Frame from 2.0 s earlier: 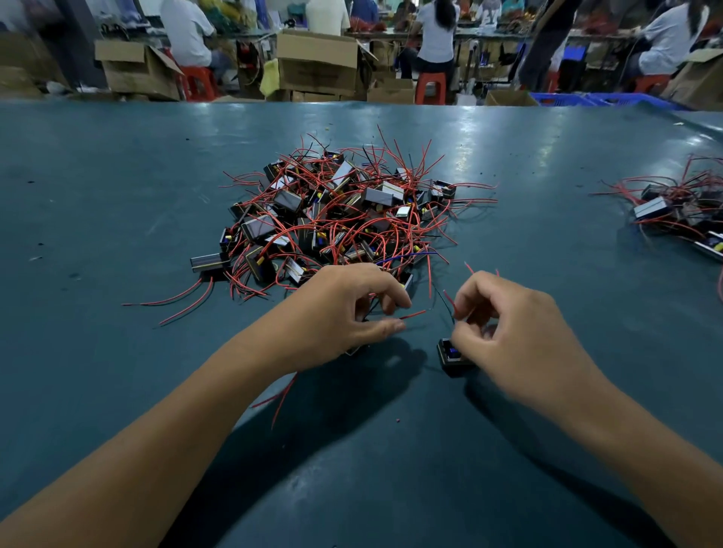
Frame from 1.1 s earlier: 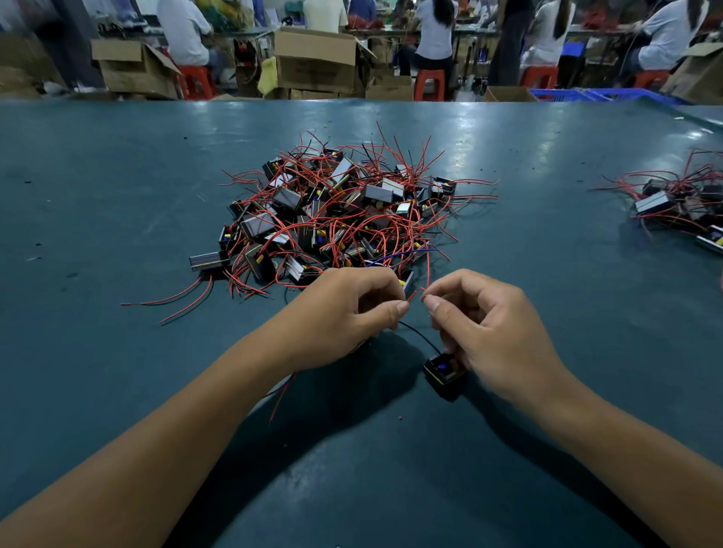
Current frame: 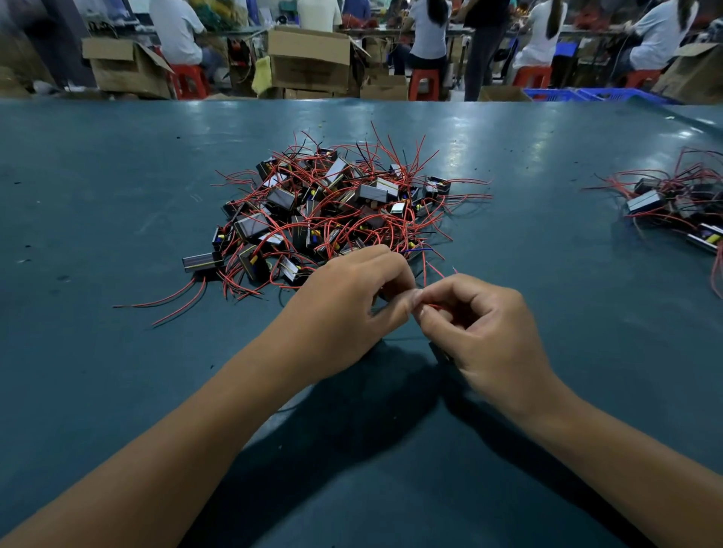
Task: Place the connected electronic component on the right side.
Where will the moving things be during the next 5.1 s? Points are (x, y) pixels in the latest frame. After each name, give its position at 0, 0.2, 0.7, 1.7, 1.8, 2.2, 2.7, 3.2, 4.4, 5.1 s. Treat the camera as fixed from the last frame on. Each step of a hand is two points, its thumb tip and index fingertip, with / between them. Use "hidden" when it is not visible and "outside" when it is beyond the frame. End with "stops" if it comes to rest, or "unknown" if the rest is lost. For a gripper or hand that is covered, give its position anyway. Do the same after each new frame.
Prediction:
black electronic module with red and black wires: (442, 353) (445, 349) (454, 341) (459, 334) (461, 335) (460, 341) hidden hidden hidden (453, 367)
left hand: (414, 293)/(405, 295) (411, 292)/(404, 299) (399, 311)/(391, 334) (405, 313)/(397, 319) (408, 310)/(395, 322) (408, 313)/(404, 337) (406, 319)/(410, 302) (407, 311)/(406, 307) (411, 308)/(401, 315) (400, 309)/(393, 312)
right hand: (412, 307)/(411, 312) (412, 310)/(415, 316) (412, 320)/(413, 322) (410, 322)/(404, 319) (414, 318)/(404, 314) (416, 319)/(417, 323) (414, 323)/(415, 324) (417, 324)/(415, 324) (416, 322)/(410, 321) (452, 284)/(440, 297)

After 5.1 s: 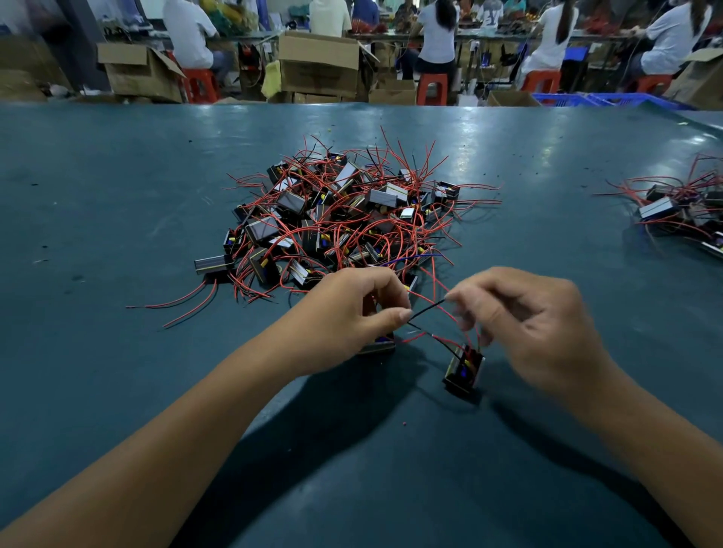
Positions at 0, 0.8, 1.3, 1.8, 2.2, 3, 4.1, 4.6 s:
black electronic module with red and black wires: (463, 369) (465, 349) (475, 359) (475, 358) hidden hidden (485, 322) (485, 326)
left hand: (410, 312)/(403, 315) (405, 297)/(401, 301) (417, 299)/(412, 311) (417, 295)/(416, 313) (422, 301)/(421, 316) (419, 290)/(411, 310) (419, 304)/(423, 297) (415, 306)/(420, 305)
right hand: (463, 287)/(451, 300) (424, 342)/(423, 318) (442, 297)/(440, 303) (436, 287)/(433, 294) (430, 292)/(432, 294) (427, 310)/(426, 317) (428, 317)/(431, 321) (425, 320)/(430, 328)

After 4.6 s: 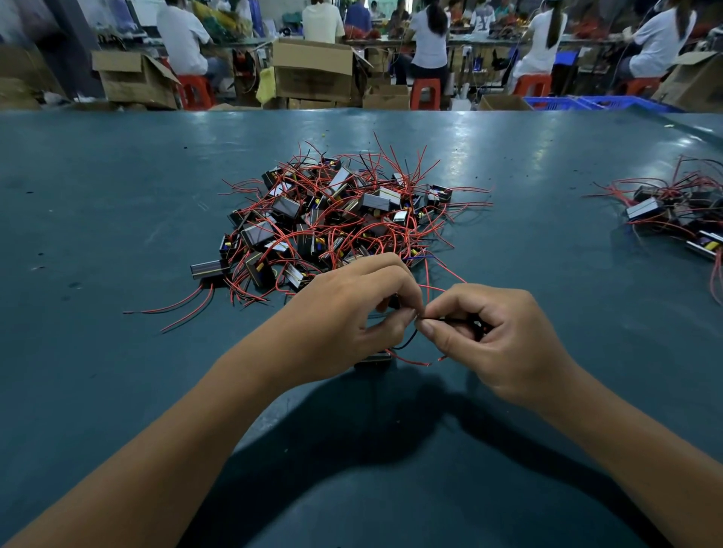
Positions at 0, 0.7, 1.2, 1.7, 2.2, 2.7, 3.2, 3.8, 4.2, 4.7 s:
black electronic module with red and black wires: (375, 357) (374, 360) (373, 350) (375, 351) (377, 358) (375, 353) (374, 350) (368, 348) (377, 348) (362, 336)
black electronic module with red and black wires: (478, 328) (479, 330) hidden hidden hidden hidden hidden hidden hidden (481, 352)
left hand: (410, 309)/(414, 308) (403, 310)/(413, 314) (412, 319)/(414, 310) (417, 307)/(412, 304) (412, 316)/(405, 333) (413, 320)/(419, 309) (415, 303)/(415, 302) (412, 304)/(413, 300) (420, 305)/(412, 320) (374, 352)/(370, 324)
right hand: (420, 323)/(425, 331) (422, 324)/(427, 331) (423, 326)/(421, 329) (426, 328)/(424, 330) (423, 327)/(423, 332) (426, 323)/(428, 328) (428, 322)/(428, 325) (425, 323)/(425, 326) (425, 317)/(426, 323) (457, 382)/(438, 341)

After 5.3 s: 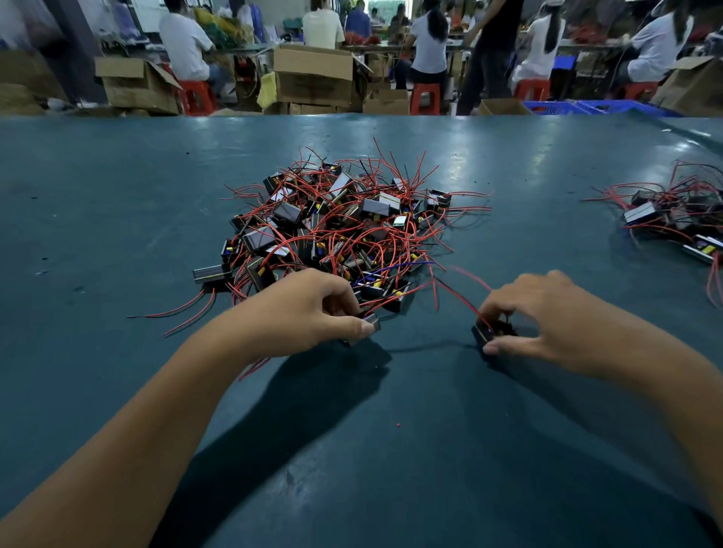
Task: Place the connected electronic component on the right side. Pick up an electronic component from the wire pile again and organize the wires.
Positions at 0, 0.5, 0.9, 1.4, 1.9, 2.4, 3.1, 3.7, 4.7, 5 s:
black electronic module with red and black wires: (364, 325) (437, 332) (541, 308) (647, 254) stops
black electronic module with red and black wires: (493, 336) (462, 333) (565, 298) hidden hidden hidden hidden hidden hidden hidden
black electronic module with yellow part and wires: (376, 208) (376, 208) (376, 208) (376, 208) (376, 202) (421, 111) (428, 275) (418, 292) (411, 304) (410, 309)
left hand: (376, 323)/(359, 325) (448, 334)/(425, 324) (443, 323)/(432, 328) (414, 317)/(410, 322) (403, 331)/(388, 335) (401, 302)/(390, 309) (412, 294)/(415, 271) (409, 297)/(416, 286) (405, 304)/(408, 296) (408, 314)/(414, 301)
right hand: (478, 350)/(482, 330) (436, 300)/(438, 310) (512, 285)/(542, 296) (487, 229)/(502, 218) (364, 208)/(377, 193) (408, 121)/(421, 118) (436, 292)/(436, 261) (432, 302)/(424, 278) (420, 307)/(438, 334) (424, 310)/(440, 340)

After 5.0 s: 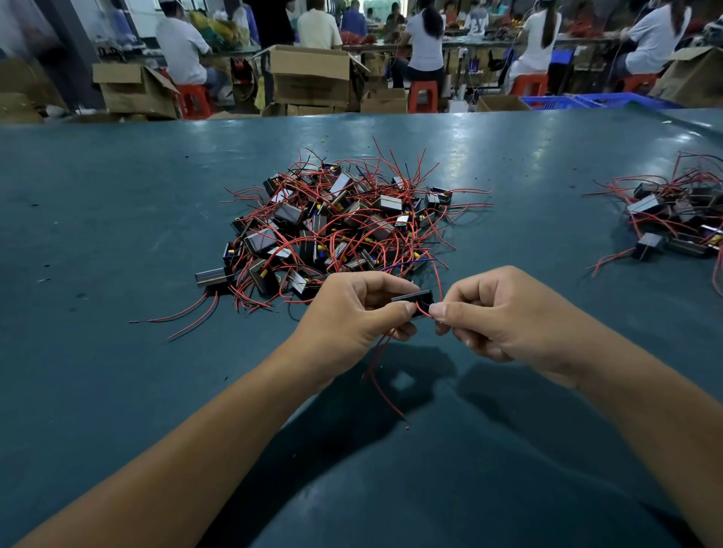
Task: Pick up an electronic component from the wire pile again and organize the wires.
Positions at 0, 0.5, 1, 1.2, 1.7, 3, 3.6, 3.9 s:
black electronic module with yellow part and wires: (412, 303) (411, 314) (414, 321) (418, 329) (415, 324) (385, 358) (366, 356) (360, 353)
black and silver electronic module with wires: (211, 278) (211, 278) (211, 278) (211, 278) (211, 278) hidden (217, 218) (327, 232)
left hand: (410, 308)/(416, 296) (408, 314)/(418, 305) (420, 324)/(430, 319) (420, 326)/(435, 333) (419, 321)/(426, 326) (228, 218)/(230, 218) (221, 220)/(224, 227) (315, 231)/(336, 228)
right hand: (426, 304)/(443, 333) (440, 307)/(451, 317) (443, 302)/(454, 320) (443, 306)/(458, 323) (438, 309)/(455, 323) (412, 325)/(431, 339) (398, 330)/(412, 344) (391, 334)/(407, 346)

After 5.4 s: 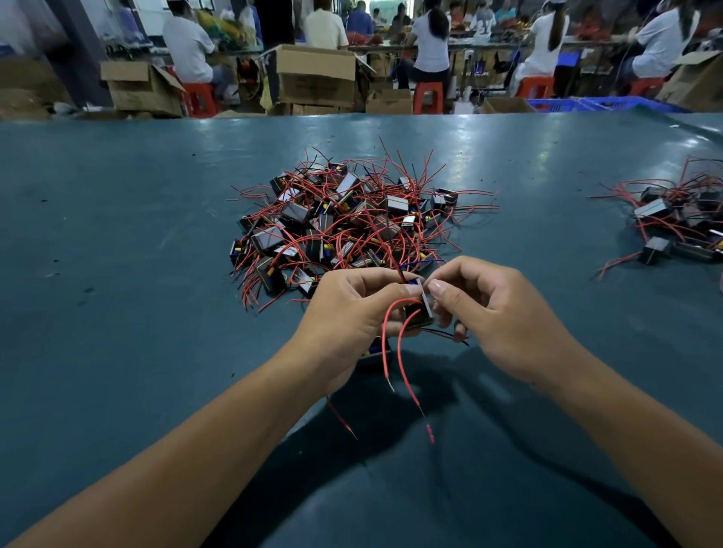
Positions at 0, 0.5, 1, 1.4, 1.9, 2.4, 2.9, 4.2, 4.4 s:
black electronic module with yellow part and wires: (374, 350) (374, 350) (374, 350) (374, 350) (374, 350) (374, 350) (374, 350) (361, 359) (363, 357)
black and silver electronic module with wires: (416, 303) (416, 299) (409, 300) (415, 293) (420, 287) (420, 301) (441, 293) (459, 327) (459, 328)
left hand: (416, 290)/(423, 288) (414, 289)/(418, 282) (409, 291)/(414, 287) (406, 283)/(413, 277) (413, 289)/(428, 282) (419, 300)/(424, 294) (439, 315)/(445, 291) (390, 341)/(399, 340) (388, 337)/(399, 335)
right hand: (431, 282)/(425, 294) (435, 278)/(425, 287) (411, 313)/(422, 275) (442, 283)/(436, 272) (455, 284)/(461, 293) (452, 297)/(461, 304) (446, 292)/(447, 281) (433, 325)/(434, 336) (424, 331)/(429, 340)

